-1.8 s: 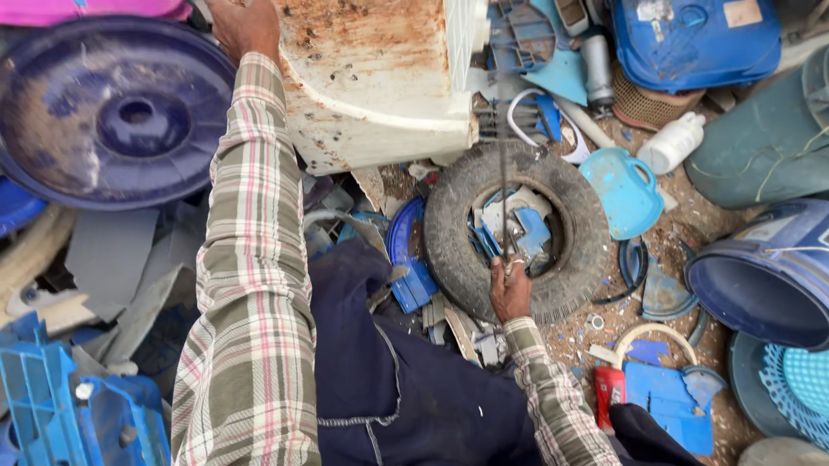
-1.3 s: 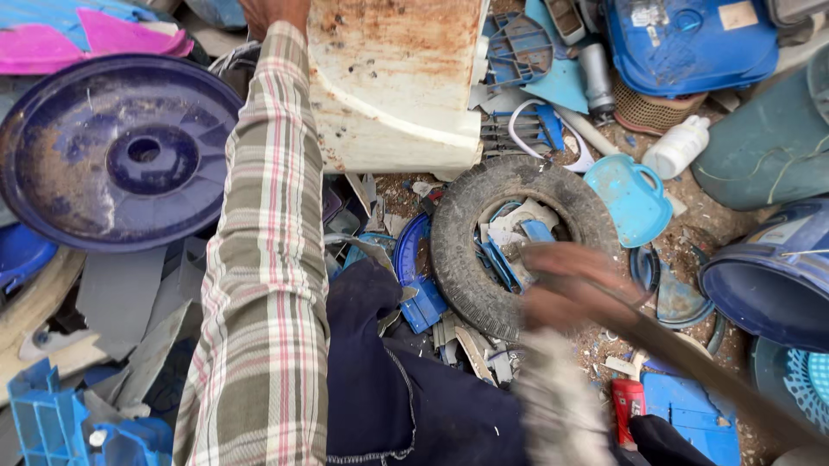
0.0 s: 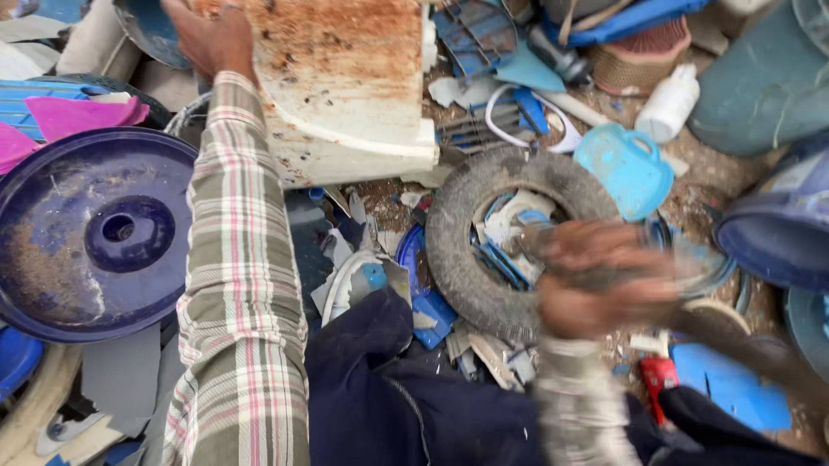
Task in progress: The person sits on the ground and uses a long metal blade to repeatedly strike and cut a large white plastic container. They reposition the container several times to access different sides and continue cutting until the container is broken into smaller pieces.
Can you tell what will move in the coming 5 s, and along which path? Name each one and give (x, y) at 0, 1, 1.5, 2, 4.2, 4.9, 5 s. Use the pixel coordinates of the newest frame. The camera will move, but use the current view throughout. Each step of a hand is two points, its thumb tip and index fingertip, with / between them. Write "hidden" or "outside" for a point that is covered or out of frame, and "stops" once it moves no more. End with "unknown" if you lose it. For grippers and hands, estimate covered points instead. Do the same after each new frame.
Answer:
large white plastic container with rust stains: (337, 78) (359, 148) (326, 149) (318, 154) (370, 171) (334, 154) (327, 150)
long metal machete with wrapped handle: (712, 337) (539, 270) (522, 251) (522, 251) (522, 260) hidden hidden
left hand: outside (272, 142)/(240, 135) (238, 149)/(189, 136) (226, 152)/(173, 138) (401, 119)/(375, 120) unknown
right hand: (552, 260)/(529, 253) (518, 302)/(540, 288) (447, 220)/(447, 197) (443, 212)/(445, 199) (519, 303)/(531, 292) (422, 224)/(432, 210) (377, 215)/(386, 201)

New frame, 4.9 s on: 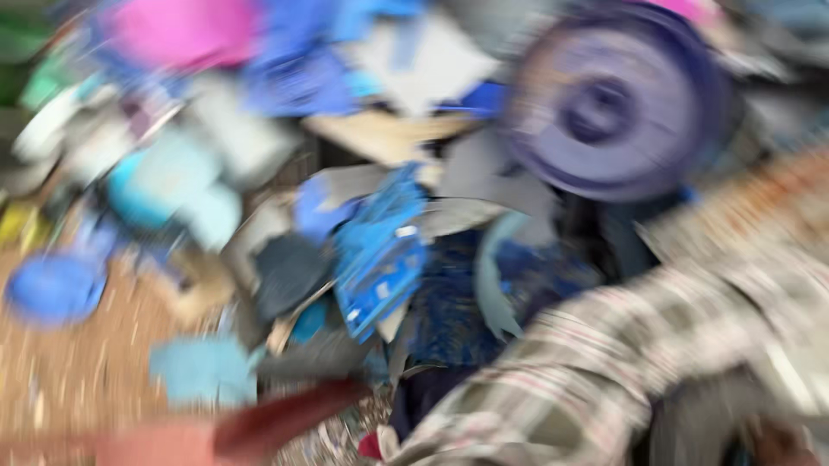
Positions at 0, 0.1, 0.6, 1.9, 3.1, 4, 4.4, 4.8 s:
right hand: (748, 387)/(778, 394) (726, 327)/(754, 331) outside outside outside outside outside outside

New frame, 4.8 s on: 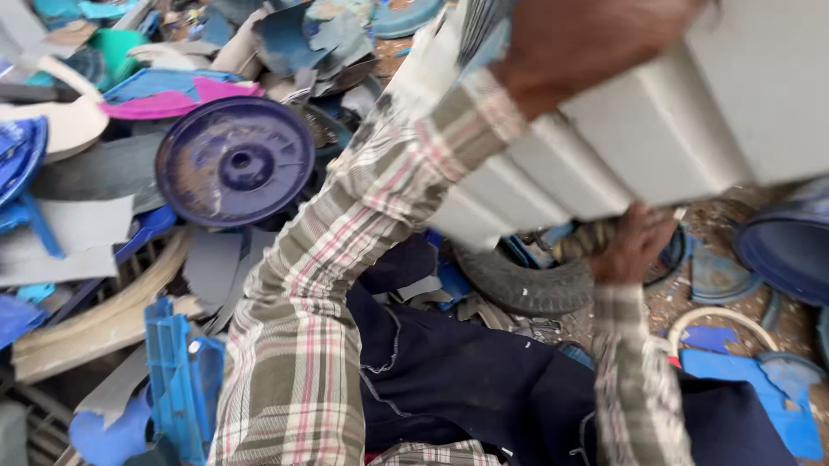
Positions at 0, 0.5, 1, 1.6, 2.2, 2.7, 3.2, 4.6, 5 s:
large white plastic container with rust stains: (635, 129) (467, 59) (460, 59) (443, 101) (431, 124) (427, 136) (457, 106) (467, 105) (469, 100)
long metal machete with wrapped handle: (576, 241) (595, 156) (646, 106) (591, 151) (635, 198) (589, 210) (570, 223) (558, 234) (620, 279)
left hand: (688, 19)/(673, 9) (419, 129)/(404, 126) (436, 167)/(429, 155) (394, 161)/(373, 154) (413, 213)/(375, 210) (415, 225)/(383, 215) (415, 105)/(389, 109) (424, 120)/(400, 121) (421, 120)/(402, 120)
right hand: (640, 205)/(661, 209) (530, 247)/(536, 239) (574, 247)/(581, 231) (520, 264)/(549, 241) (562, 316)/(571, 302) (553, 325)/(563, 320) (537, 324)/(547, 329) (531, 318)/(537, 335) (531, 299)/(532, 302)

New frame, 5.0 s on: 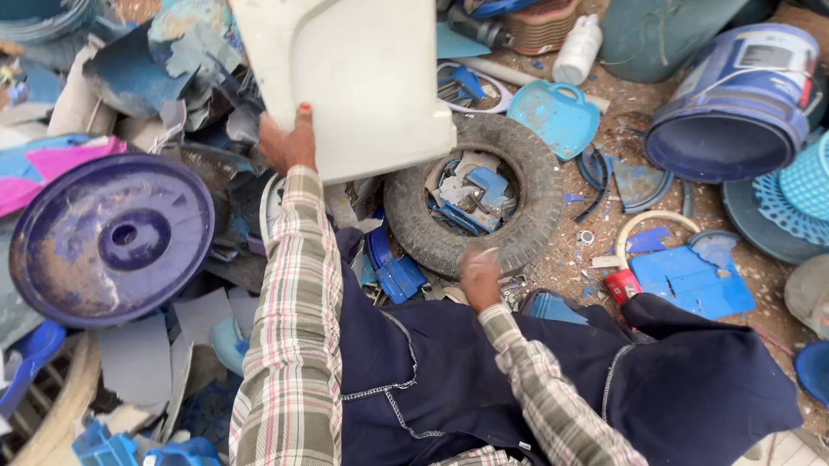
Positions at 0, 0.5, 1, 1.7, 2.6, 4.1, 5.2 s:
large white plastic container with rust stains: (350, 78) (338, 88) (331, 81) (334, 85) (330, 106) (349, 102) (334, 99)
long metal machete with wrapped handle: (546, 214) (700, 274) (511, 211) (498, 219) (495, 206) (489, 193) (578, 159)
left hand: (307, 113)/(286, 119) (299, 114)/(279, 120) (300, 117)/(280, 118) (300, 124)/(276, 123) (295, 137)/(279, 137) (308, 129)/(287, 130) (305, 124)/(281, 120)
right hand: (475, 258)/(477, 260) (543, 256)/(533, 246) (484, 263)/(485, 267) (470, 256)/(470, 258) (477, 238)/(495, 242) (467, 280)/(487, 270) (513, 272)/(507, 273)

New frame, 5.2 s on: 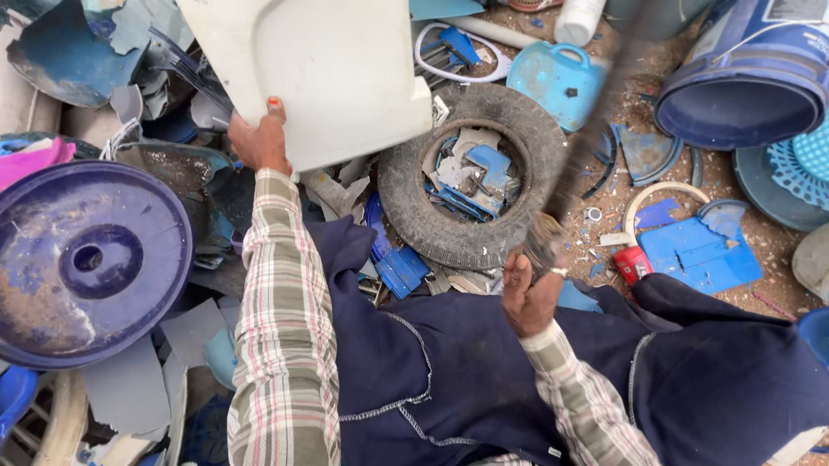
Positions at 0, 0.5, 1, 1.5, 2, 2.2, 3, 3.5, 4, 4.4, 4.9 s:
large white plastic container with rust stains: (311, 71) (312, 59) (312, 67) (310, 74) (297, 79) (296, 75) (292, 73) (307, 107) (300, 116) (295, 48) (298, 44)
long metal machete with wrapped handle: (589, 136) (458, 178) (541, 165) (564, 195) (610, 207) (435, 173) (463, 188) (442, 176) (446, 196) stops
small white plastic fragment: (439, 110) (439, 110) (439, 110) (439, 110) (439, 110) (439, 110) hidden hidden (457, 174) (636, 189) outside
left hand: (280, 103)/(252, 99) (287, 106)/(261, 101) (286, 108)/(263, 101) (284, 112)/(262, 106) (279, 121)/(257, 118) (278, 126)/(255, 118) (279, 129)/(257, 121) (290, 150)/(261, 142) (289, 159)/(256, 158) (279, 151)/(235, 150) unknown
right hand: (519, 260)/(512, 260) (489, 267)/(490, 273) (526, 262)/(511, 268) (483, 247)/(487, 242) (508, 268)/(486, 251) (450, 256)/(455, 258) (482, 273)/(479, 292) (470, 246)/(480, 233) (471, 186)/(467, 182) (623, 209)/(615, 200) outside

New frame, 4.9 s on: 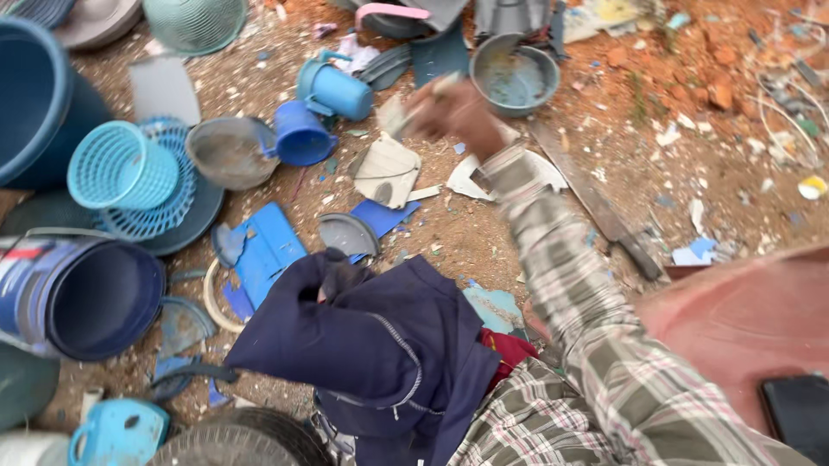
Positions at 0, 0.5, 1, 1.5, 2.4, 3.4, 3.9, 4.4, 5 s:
right hand: (426, 105)/(415, 111) (397, 99)/(395, 90) outside/(266, 465) outside outside outside outside outside outside

